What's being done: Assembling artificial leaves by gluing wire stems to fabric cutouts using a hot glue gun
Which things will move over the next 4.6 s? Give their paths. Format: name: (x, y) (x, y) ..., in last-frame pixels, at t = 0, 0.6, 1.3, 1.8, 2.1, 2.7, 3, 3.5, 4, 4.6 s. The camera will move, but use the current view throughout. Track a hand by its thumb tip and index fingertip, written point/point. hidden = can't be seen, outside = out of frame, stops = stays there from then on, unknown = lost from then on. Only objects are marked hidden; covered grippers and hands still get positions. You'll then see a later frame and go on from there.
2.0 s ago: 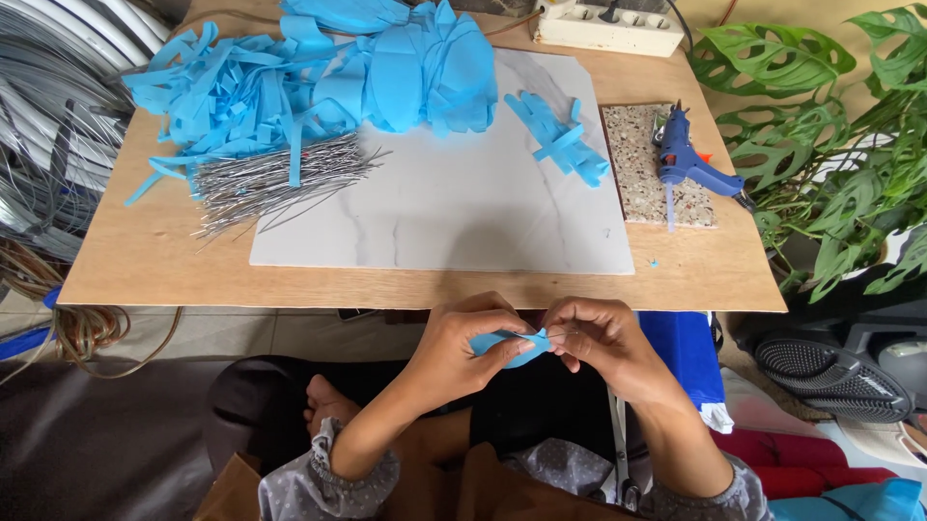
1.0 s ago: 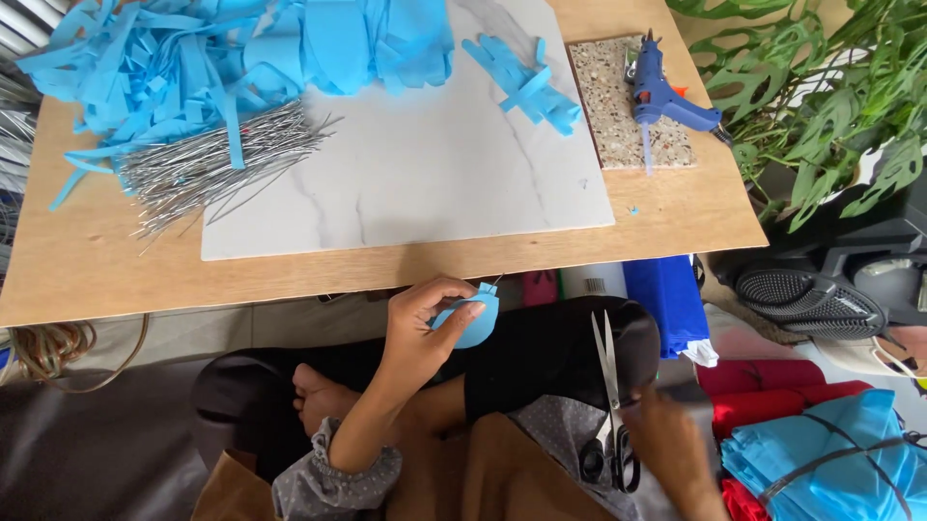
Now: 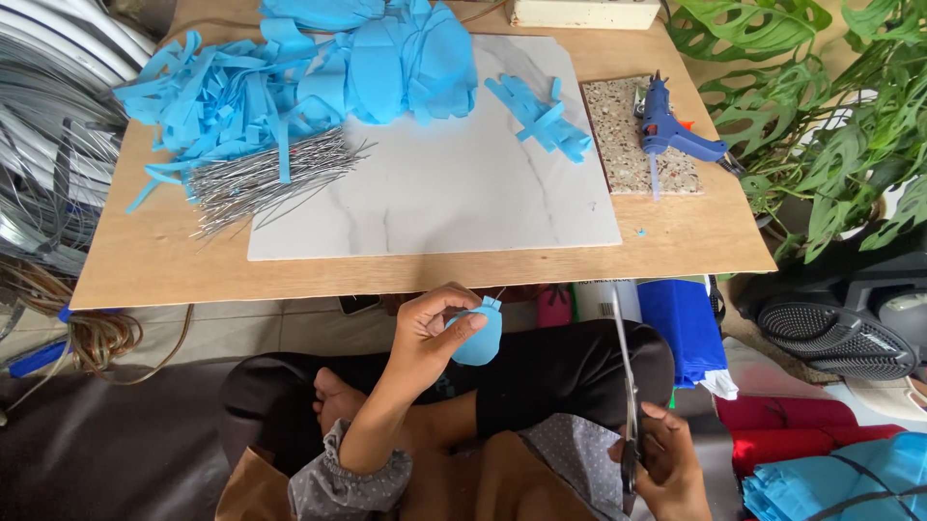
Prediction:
blue fabric leaf with attached wire stem: (478, 334) (497, 364) (497, 361) (495, 360) (496, 361) (482, 346) (489, 335) (487, 345) (487, 343) (483, 306)
black-handled scissors: (632, 405) (561, 351) (567, 342) (562, 354) (563, 362) (634, 399) (645, 428) (625, 416) (566, 408) (566, 408)
left hand: (483, 324)/(480, 314) (512, 364)/(507, 350) (512, 359)/(483, 309) (510, 358)/(492, 298) (510, 360)/(492, 302) (496, 317)/(504, 303) (495, 299)/(500, 293) (496, 309)/(500, 301) (499, 321)/(500, 297) (447, 329)/(445, 299)
right hand: (632, 473)/(647, 410) (627, 484)/(544, 408) (618, 467)/(540, 400) (617, 472)/(543, 406) (615, 472)/(545, 409) (620, 472)/(636, 401) (638, 494)/(661, 443) (607, 451)/(633, 423) (567, 368)/(575, 306) (549, 293)/(550, 295)

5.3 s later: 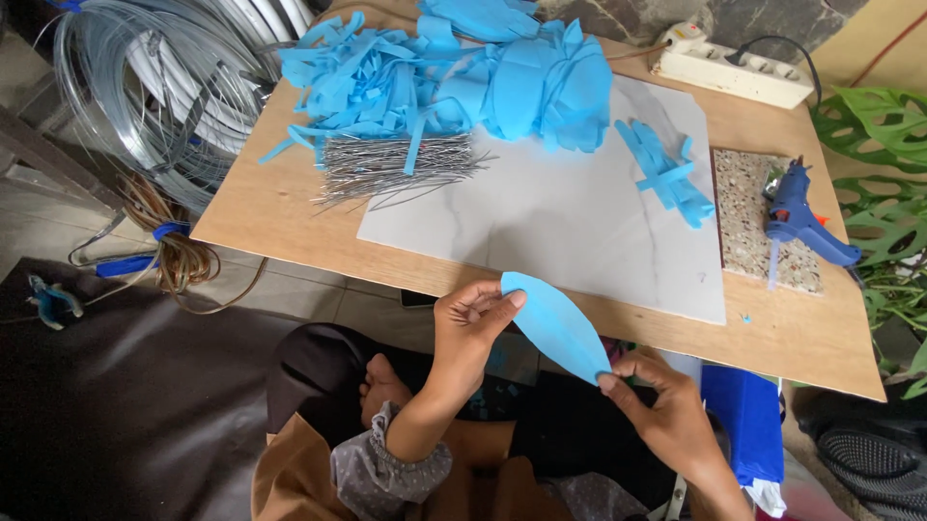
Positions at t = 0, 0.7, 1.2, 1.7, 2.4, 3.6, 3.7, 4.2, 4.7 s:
blue fabric leaf with attached wire stem: (558, 329) (531, 332) (526, 325) (518, 299) outside stops
blue fabric leaf cutout: hidden hidden hidden hidden hidden hidden (599, 74) (641, 107) outside
left hand: (520, 303)/(519, 291) (506, 292)/(505, 287) (451, 274)/(498, 281) (559, 377)/(552, 347) (536, 387)/(540, 392) (419, 367)/(414, 382) (529, 382)/(531, 386) (537, 382)/(543, 378) (624, 137)/(620, 119)
right hand: (601, 385)/(605, 391) (565, 397)/(565, 405) (563, 390)/(560, 398) (563, 375)/(559, 375) (547, 33)/(548, 36) (611, 114)/(594, 65) (606, 104)/(596, 80) (678, 154)/(679, 146) outside

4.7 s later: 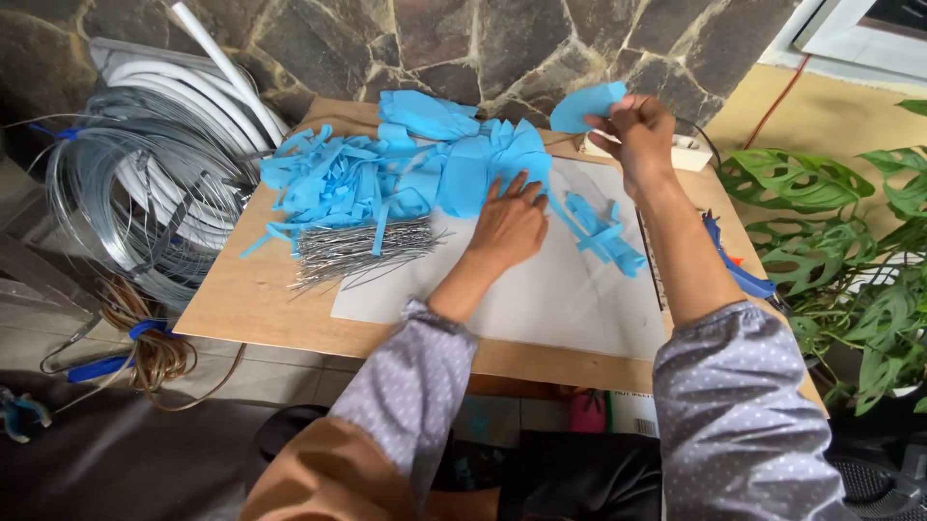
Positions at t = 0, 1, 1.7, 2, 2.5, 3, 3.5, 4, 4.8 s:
blue fabric leaf cutout: (587, 107) (524, 296) (526, 308) (503, 304) (509, 295) stops
thin wire stem: hidden hidden hidden hidden hidden hidden hidden (435, 336) (497, 354)
left hand: (544, 217)/(539, 203) (428, 217)/(434, 184) (534, 349)/(522, 303) (532, 352)/(508, 303) (531, 351)/(510, 304) (447, 404)/(452, 378) (413, 406)/(424, 380) (434, 329)/(436, 318) (496, 342)/(491, 319)
right hand: (618, 112)/(619, 108) (565, 304)/(564, 307) (605, 294)/(582, 278) (531, 365)/(531, 310) (563, 285)/(558, 282) (398, 249)/(393, 246) (412, 230)/(408, 234) (475, 374)/(468, 380) (512, 391)/(516, 387)

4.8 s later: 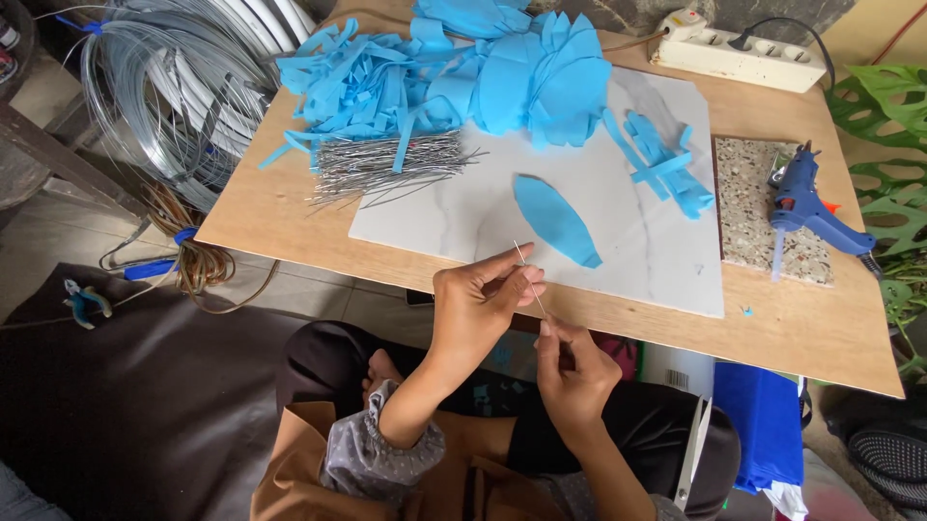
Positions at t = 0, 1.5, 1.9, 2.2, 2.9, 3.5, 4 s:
thin wire stem: (533, 287) (533, 287) (620, 234) (594, 227) (561, 230) (559, 229) (565, 237)
left hand: (531, 274)/(529, 247) (511, 239)/(515, 224) (534, 226)/(534, 207) (548, 233)/(545, 210) (545, 231)/(542, 214) (540, 230)/(546, 211) (543, 237)/(547, 214)
right hand: (547, 328)/(551, 325) (546, 345)/(558, 326) (641, 299)/(637, 301) (620, 259)/(614, 245) (591, 265)/(580, 254) (589, 264)/(576, 255) (611, 286)/(600, 275)

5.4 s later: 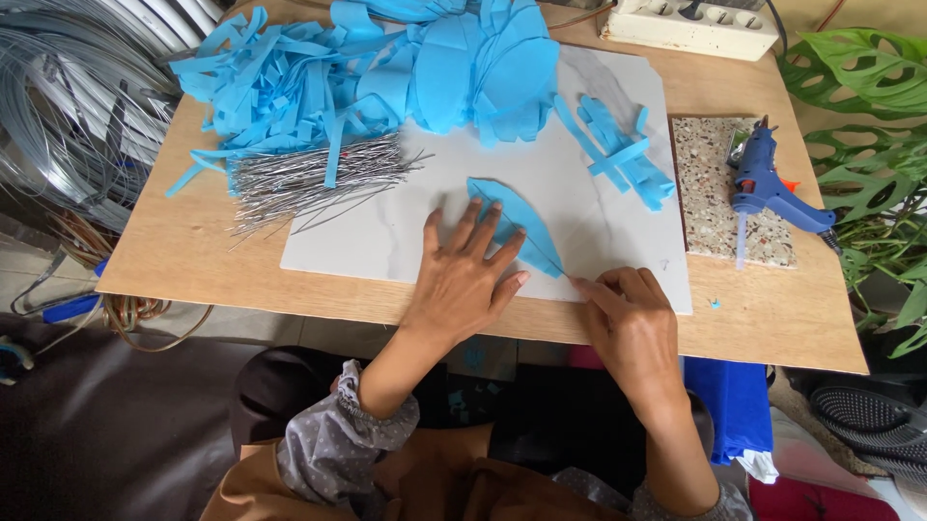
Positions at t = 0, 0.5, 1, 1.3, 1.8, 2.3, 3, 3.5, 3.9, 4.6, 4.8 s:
blue hot glue gun: (762, 182) (762, 182) (760, 179) (852, 139) (553, 161) (537, 169) (542, 168) (546, 169) (551, 182) (557, 187) (555, 190)
right hand: (592, 297)/(573, 287) (638, 290)/(634, 265) (773, 222)/(788, 173) (827, 166)/(862, 152) (550, 184)/(564, 203) (529, 186)/(570, 208) (533, 185)/(575, 207) (533, 189)/(577, 205) (544, 200)/(586, 215) (552, 210)/(600, 220) (548, 211)/(596, 220)

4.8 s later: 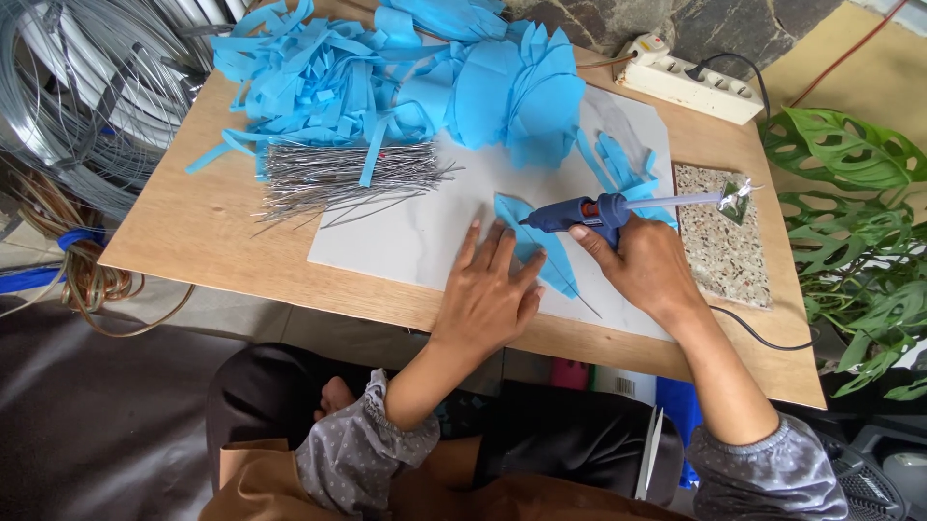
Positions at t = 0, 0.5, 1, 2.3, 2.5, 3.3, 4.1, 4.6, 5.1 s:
blue hot glue gun: (584, 214) (584, 215) (588, 225) (601, 237) (625, 245) (775, 213) (786, 248) stops
narrow blue fabric strip: hidden hidden hidden hidden hidden hidden (649, 161) (720, 150) (712, 179)
left hand: (538, 286)/(540, 253) (539, 284)/(542, 253) (539, 284)/(542, 253) (538, 284)/(541, 253) (537, 284)/(541, 252) (538, 280)/(543, 249) (538, 281)/(540, 248) (541, 287)/(531, 243) (534, 280)/(516, 243)
right hand: (578, 233)/(615, 246) (580, 234)/(617, 247) (588, 246)/(630, 261) (599, 255)/(644, 275) (614, 262)/(629, 260) (741, 248)/(760, 210) (660, 172)/(658, 163) (718, 152)/(718, 147) (713, 159)/(709, 163)

